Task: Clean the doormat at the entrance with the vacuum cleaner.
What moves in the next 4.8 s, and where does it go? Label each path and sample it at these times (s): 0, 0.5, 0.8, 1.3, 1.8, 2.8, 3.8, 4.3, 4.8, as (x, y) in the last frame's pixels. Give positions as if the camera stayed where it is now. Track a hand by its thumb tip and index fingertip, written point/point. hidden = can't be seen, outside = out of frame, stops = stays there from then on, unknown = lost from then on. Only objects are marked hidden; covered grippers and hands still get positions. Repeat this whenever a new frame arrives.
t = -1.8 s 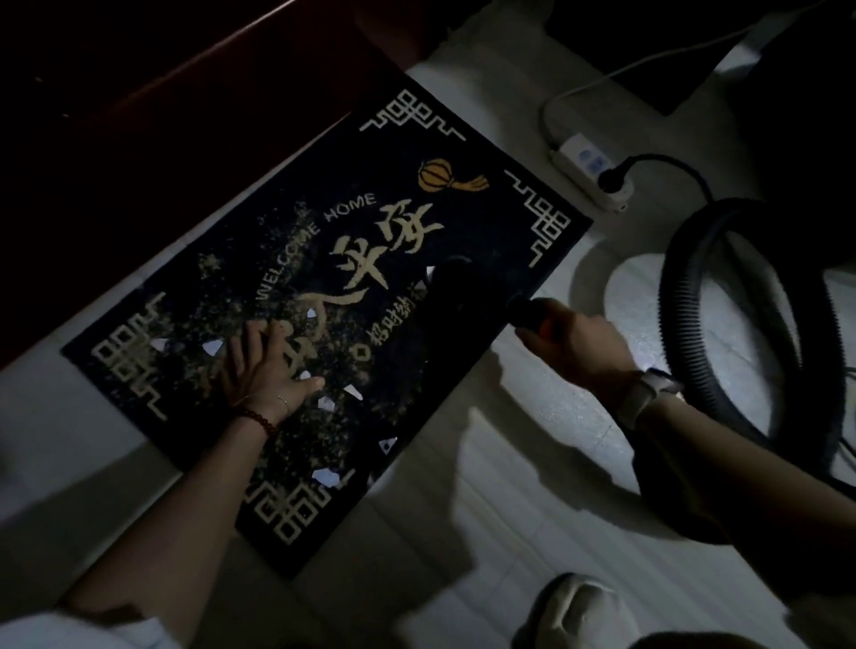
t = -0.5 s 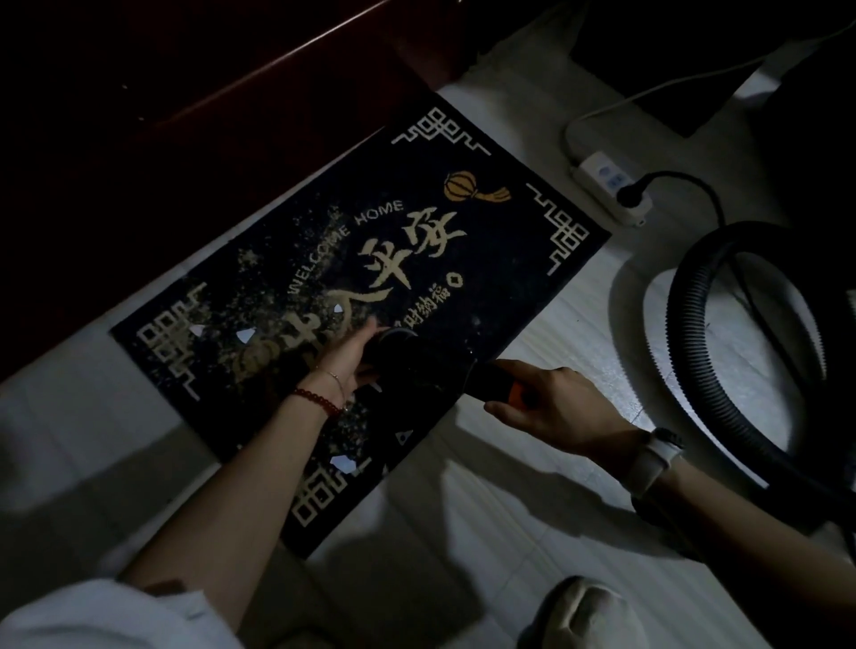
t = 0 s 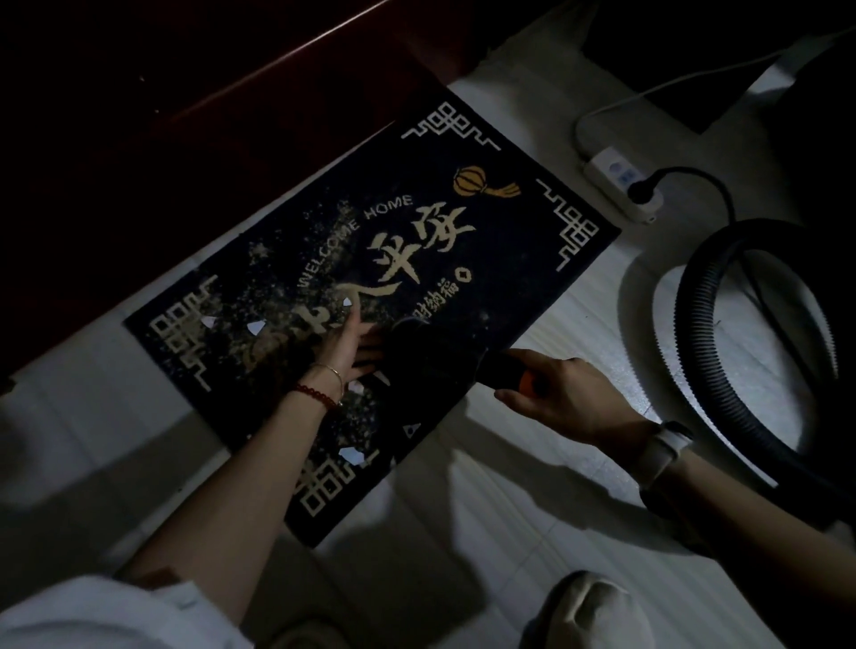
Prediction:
black vacuum hose with orange collar and brush nozzle: (500, 371) (449, 430) (482, 409) (486, 457) (473, 457) (565, 340) (595, 298) (502, 352) (502, 341)
left hand: (357, 301)/(387, 324) (349, 415)/(323, 356) (350, 412)/(323, 357) (350, 410)/(322, 356) (350, 410)/(321, 356) (349, 409)/(321, 355) (404, 389)/(386, 335) (347, 398)/(314, 340) (311, 446)/(247, 394)
right hand: (497, 385)/(494, 337) (446, 441)/(441, 400) (474, 414)/(471, 387) (484, 473)/(484, 456) (472, 472)/(472, 451) (558, 353)/(561, 342) (589, 332)/(612, 308) (505, 382)/(520, 362) (491, 374)/(513, 357)

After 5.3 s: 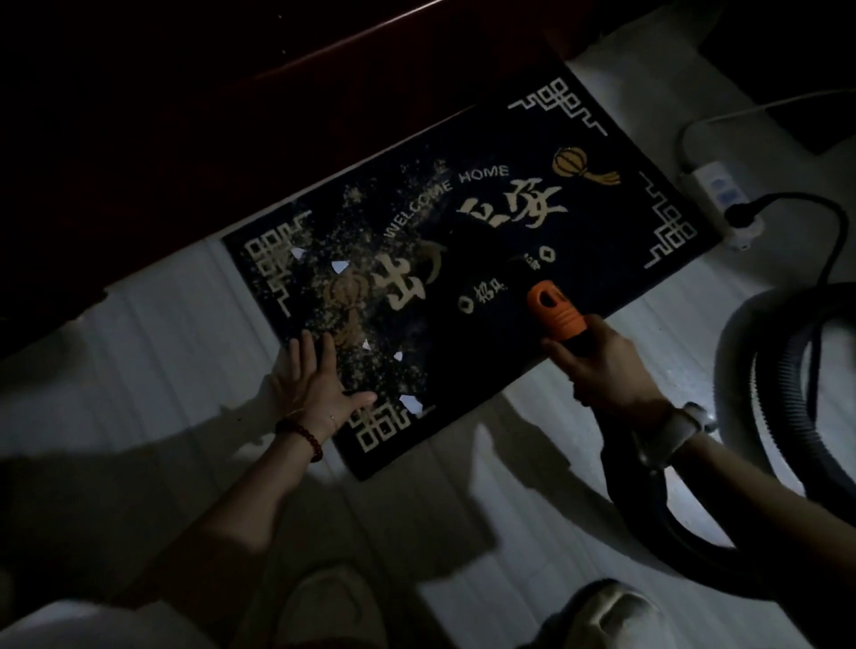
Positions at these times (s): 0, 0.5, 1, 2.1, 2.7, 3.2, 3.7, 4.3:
black vacuum hose with orange collar and brush nozzle: (555, 310) (527, 309) (470, 330) (480, 296) (490, 285) (545, 237) (534, 206) (510, 183)
left hand: (375, 389)/(324, 329) (374, 390)/(324, 329) (374, 388)/(325, 328) (376, 391)/(317, 309) (377, 357)/(318, 305) (374, 349)/(313, 303) stops
right hand: (541, 337)/(559, 327) (512, 338)/(528, 326) (465, 360)/(482, 340) (473, 320)/(490, 309) (483, 310)/(502, 299) (542, 270)/(560, 254) (531, 236)/(546, 222) (505, 210)/(521, 200)

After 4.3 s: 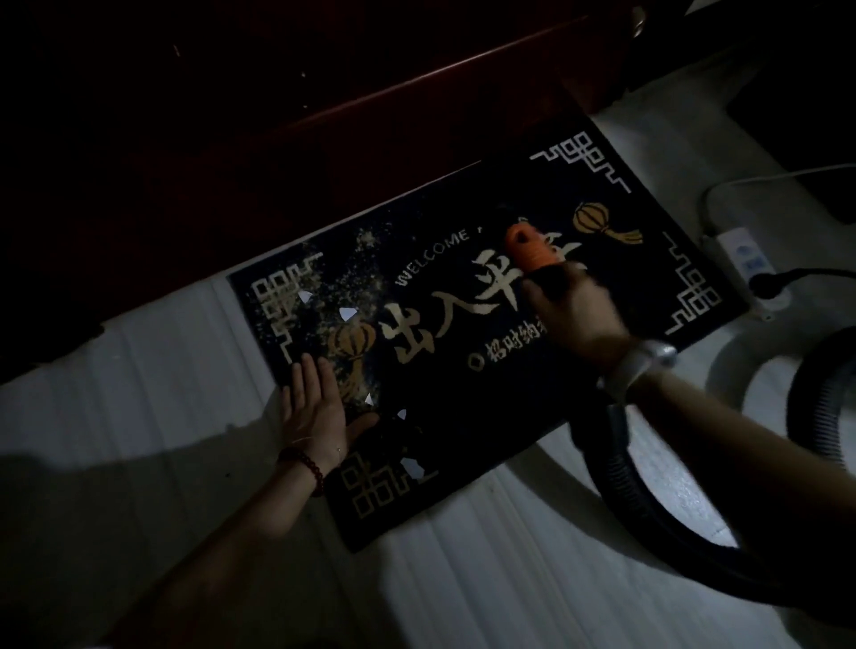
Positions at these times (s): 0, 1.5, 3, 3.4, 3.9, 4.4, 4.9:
black vacuum hose with orange collar and brush nozzle: (532, 249) (590, 201) (395, 312) (395, 287) (328, 332) (350, 364) (374, 394)
left hand: (378, 406)/(318, 354) (382, 398)/(320, 358) (385, 409)/(322, 351) (369, 410)/(321, 352) (361, 408)/(328, 352) (335, 442)/(283, 386) (336, 435)/(284, 384)
right hand: (526, 277)/(543, 265) (577, 226)/(604, 228) (396, 352)/(412, 322) (394, 321)/(416, 301) (333, 371)/(354, 331) (359, 399)/(378, 369) (382, 435)/(401, 406)

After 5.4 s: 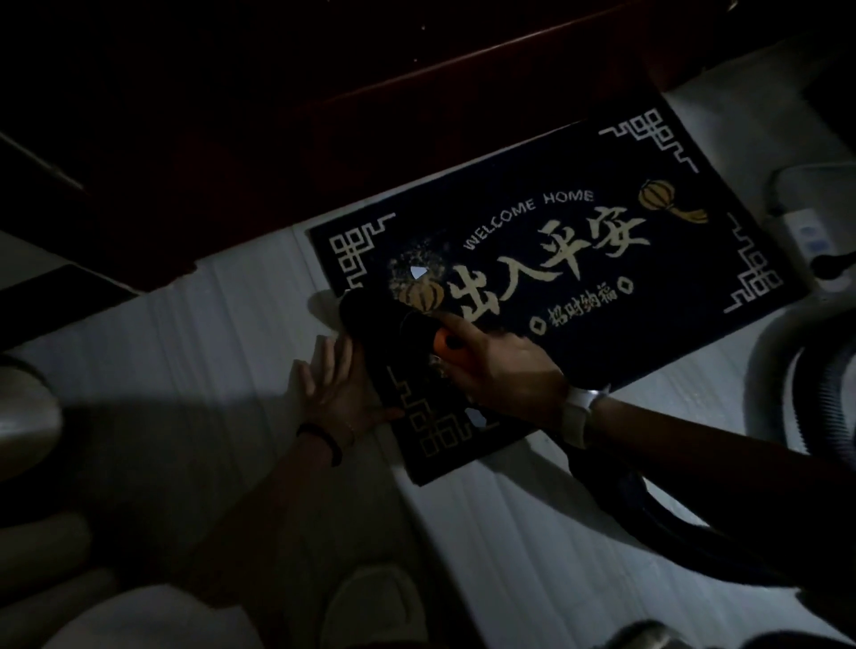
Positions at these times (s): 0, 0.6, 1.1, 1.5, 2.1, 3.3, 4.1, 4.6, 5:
black vacuum hose with orange collar and brush nozzle: (449, 345) (483, 336) (462, 378) (481, 401) (531, 312) (487, 344) (524, 323) (479, 323) (488, 287)
left hand: (414, 410)/(361, 333) (404, 409)/(357, 328) (401, 405)/(337, 336) (400, 406)/(338, 334) (402, 406)/(358, 321) (393, 378)/(360, 313) (391, 323)/(359, 279) stops
right hand: (441, 356)/(439, 296) (477, 345)/(476, 291) (462, 389)/(453, 332) (481, 414)/(470, 354) (519, 318)/(523, 273) (484, 357)/(487, 297) (513, 338)/(516, 279) (473, 333)/(475, 280) (481, 295)/(486, 248)

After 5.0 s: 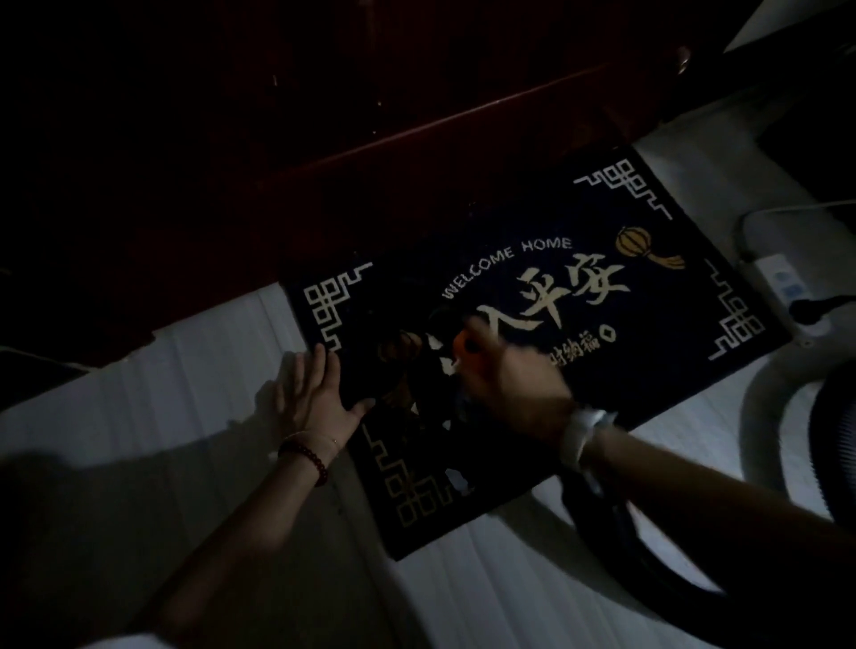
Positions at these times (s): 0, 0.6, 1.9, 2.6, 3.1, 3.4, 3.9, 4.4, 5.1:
black vacuum hose with orange collar and brush nozzle: (467, 349) (453, 399) (428, 347) (400, 351) (387, 312) (418, 373) (429, 335) (462, 498) (479, 562)
left hand: (371, 392)/(330, 345) (371, 391)/(332, 346) (367, 401)/(318, 344) (367, 400)/(319, 341) (356, 386)/(305, 329) (359, 391)/(308, 338) (366, 462)/(328, 366) (360, 462)/(331, 372) (392, 452)/(350, 384)
right hand: (459, 359)/(462, 308) (449, 409)/(446, 353) (423, 362)/(424, 308) (389, 365)/(390, 309) (376, 324)/(382, 274) (410, 387)/(408, 322) (419, 348)/(421, 295) (456, 518)/(451, 441) (480, 579)/(463, 500)

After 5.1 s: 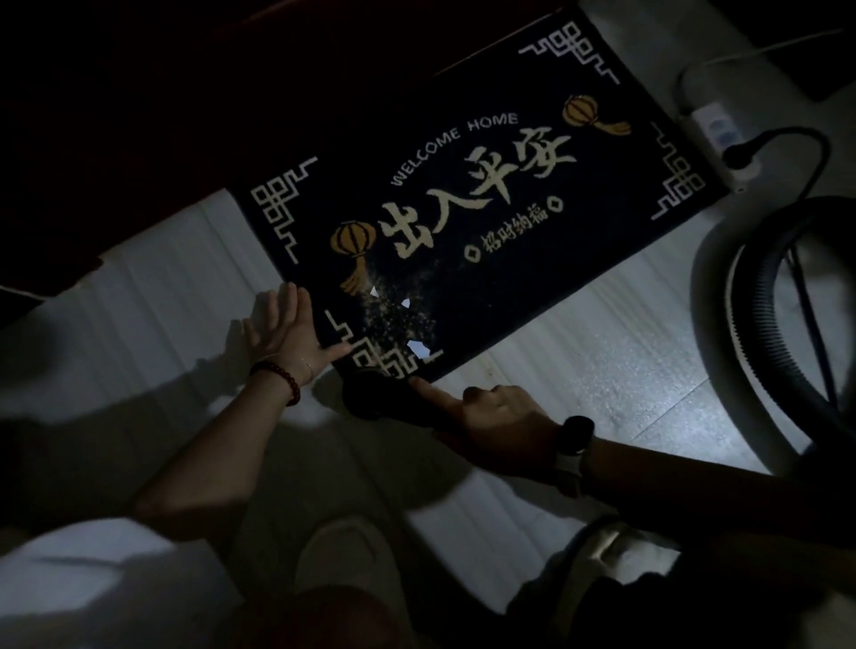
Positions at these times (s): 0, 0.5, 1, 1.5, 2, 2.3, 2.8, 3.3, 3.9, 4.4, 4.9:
black vacuum hose with orange collar and brush nozzle: (425, 407) (442, 407) (480, 374) (435, 376) (450, 366) (487, 312) (553, 243) (559, 265) (609, 247) (608, 270) (638, 319)
left hand: (350, 342)/(302, 286) (349, 343)/(298, 287) (349, 342)/(300, 286) (349, 342)/(299, 286) (347, 341)/(301, 286) (349, 341)/(300, 286) (348, 339)/(298, 285) (348, 340)/(310, 285) (348, 339)/(321, 283) (350, 338)/(321, 283) (486, 324)/(479, 268)
right hand: (428, 421)/(407, 360) (442, 417)/(425, 358) (480, 389)/(469, 329) (430, 388)/(414, 328) (445, 380)/(432, 321) (480, 325)/(474, 266) (541, 256)/(550, 205) (548, 274)/(555, 227) (593, 257)/(608, 217) (592, 280)/(609, 238) (620, 336)/(638, 298)

